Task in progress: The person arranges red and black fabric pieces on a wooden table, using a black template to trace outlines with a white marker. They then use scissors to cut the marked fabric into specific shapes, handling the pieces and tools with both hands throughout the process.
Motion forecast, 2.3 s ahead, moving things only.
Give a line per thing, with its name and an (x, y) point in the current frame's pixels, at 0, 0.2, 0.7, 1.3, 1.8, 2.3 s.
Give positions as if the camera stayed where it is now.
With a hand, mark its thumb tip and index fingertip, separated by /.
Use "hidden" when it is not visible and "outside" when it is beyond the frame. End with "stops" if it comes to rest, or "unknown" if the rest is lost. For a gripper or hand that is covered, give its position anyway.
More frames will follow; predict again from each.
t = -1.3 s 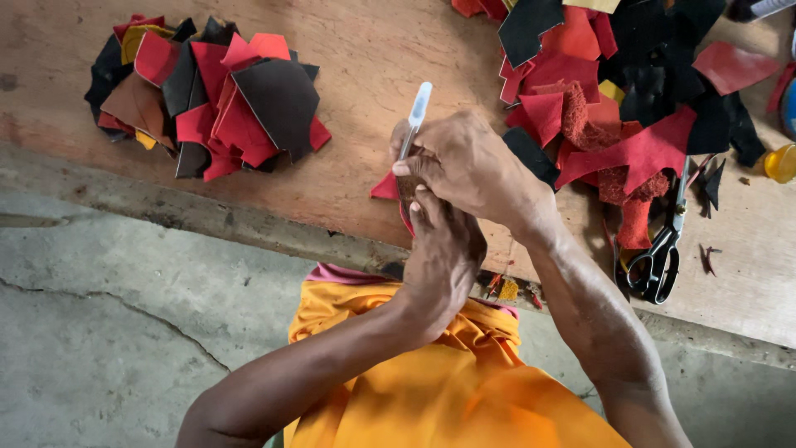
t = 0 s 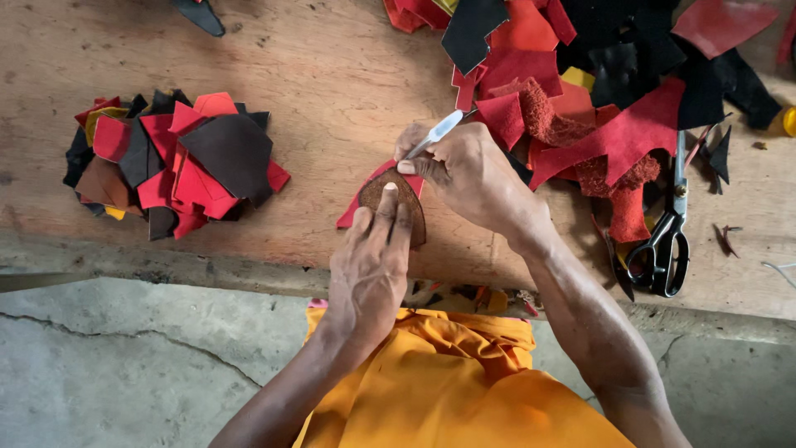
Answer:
white marker pen: (430, 137) (442, 158) (506, 144) (493, 181) (462, 190) (462, 190)
brown leather template: (393, 209) (392, 208) (399, 209) (448, 188) (532, 184) (518, 168)
black-handled scissors: (672, 224) (672, 224) (672, 224) (672, 224) (650, 218) (626, 224)
left hand: (397, 245)/(400, 202) (388, 249)/(400, 201) (384, 234)/(399, 198) (473, 195)/(475, 174) (567, 197)/(600, 145) (399, 214)/(374, 160)
right hand: (400, 166)/(408, 161) (414, 179)/(419, 174) (461, 199)/(471, 198) (526, 231)/(542, 212) (638, 276)/(665, 257) (643, 265)/(633, 265)

